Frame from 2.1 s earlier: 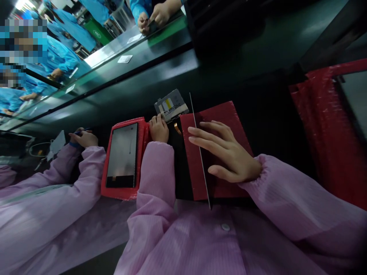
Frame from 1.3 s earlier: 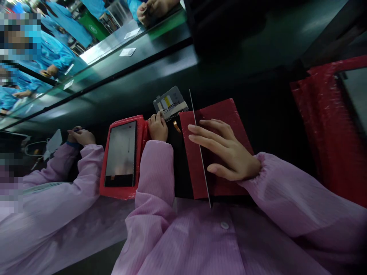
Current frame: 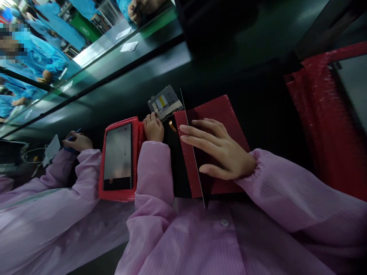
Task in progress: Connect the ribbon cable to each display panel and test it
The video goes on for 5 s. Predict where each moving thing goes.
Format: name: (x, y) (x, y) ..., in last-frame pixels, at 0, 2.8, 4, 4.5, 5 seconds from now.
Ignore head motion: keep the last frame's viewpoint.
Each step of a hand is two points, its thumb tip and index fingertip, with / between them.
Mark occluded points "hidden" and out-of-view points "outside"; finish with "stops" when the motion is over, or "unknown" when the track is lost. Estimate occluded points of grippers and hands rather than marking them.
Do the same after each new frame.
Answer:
display panel with black screen and silver back: (194, 150) (193, 154) (192, 155) (179, 158) (178, 158)
right hand: (198, 172)/(181, 139) (213, 137)/(205, 124) (200, 150)/(201, 124) (199, 183)/(173, 152) (195, 181)/(172, 153)

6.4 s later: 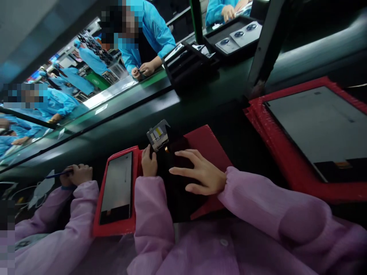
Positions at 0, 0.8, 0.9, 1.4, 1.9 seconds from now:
display panel with black screen and silver back: (185, 177) (212, 163) stops
left hand: (153, 153)/(152, 145) (206, 198)/(206, 190) (206, 196)/(205, 188) stops
right hand: (185, 191)/(170, 171) (230, 178)/(230, 173) (218, 192)/(216, 191) (219, 192)/(214, 191) (217, 190)/(213, 190)

